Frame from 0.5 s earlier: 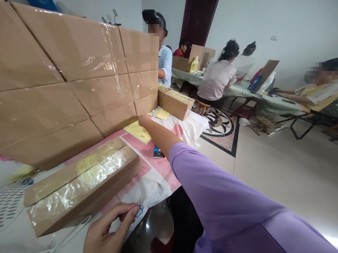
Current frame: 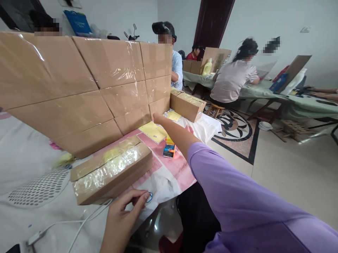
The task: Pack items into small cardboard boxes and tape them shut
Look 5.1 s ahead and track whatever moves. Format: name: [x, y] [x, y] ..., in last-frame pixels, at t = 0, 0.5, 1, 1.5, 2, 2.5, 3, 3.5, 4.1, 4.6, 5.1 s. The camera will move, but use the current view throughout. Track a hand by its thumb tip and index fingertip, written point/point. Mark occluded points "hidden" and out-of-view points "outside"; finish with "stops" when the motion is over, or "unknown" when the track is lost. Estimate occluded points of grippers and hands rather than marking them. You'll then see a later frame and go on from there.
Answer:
small blue-bordered white label: [149, 197] [148, 195] [148, 180] [173, 200] [204, 206] [215, 220] [223, 198] [186, 202] [182, 189] [178, 163] [177, 172]
small label backing paper: hidden hidden hidden hidden hidden hidden [195, 206] [174, 112] hidden hidden hidden
left hand: [147, 194]/[146, 199] [147, 192]/[146, 197] [144, 181]/[146, 190] [168, 202]/[172, 211] [200, 211]/[201, 222] [215, 226]/[218, 247] [196, 205]/[190, 210] [179, 107]/[172, 111] [176, 103]/[170, 104] [159, 146]/[160, 159] [174, 172]/[176, 186]
right hand: [148, 123]/[149, 120] [151, 125]/[153, 122] [157, 172]/[156, 171] [184, 197]/[180, 201] [216, 215]/[212, 213] [225, 229]/[218, 226] [223, 196]/[225, 204] [189, 201]/[191, 202] [185, 190]/[186, 192] [182, 164]/[177, 167] [185, 171]/[180, 169]

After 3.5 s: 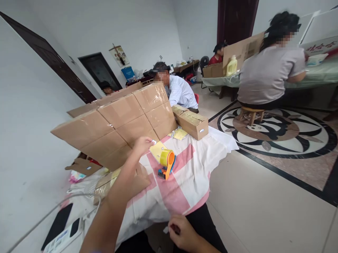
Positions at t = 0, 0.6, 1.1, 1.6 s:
small blue-bordered white label: [166, 229] [168, 214] [152, 189] [137, 199]
left hand: [156, 138]/[154, 141] [166, 129]/[163, 130] [123, 177]/[126, 186] [133, 198]/[135, 211]
right hand: [170, 229]/[171, 232] [171, 216]/[172, 219] [154, 191]/[151, 192] [142, 200]/[140, 196]

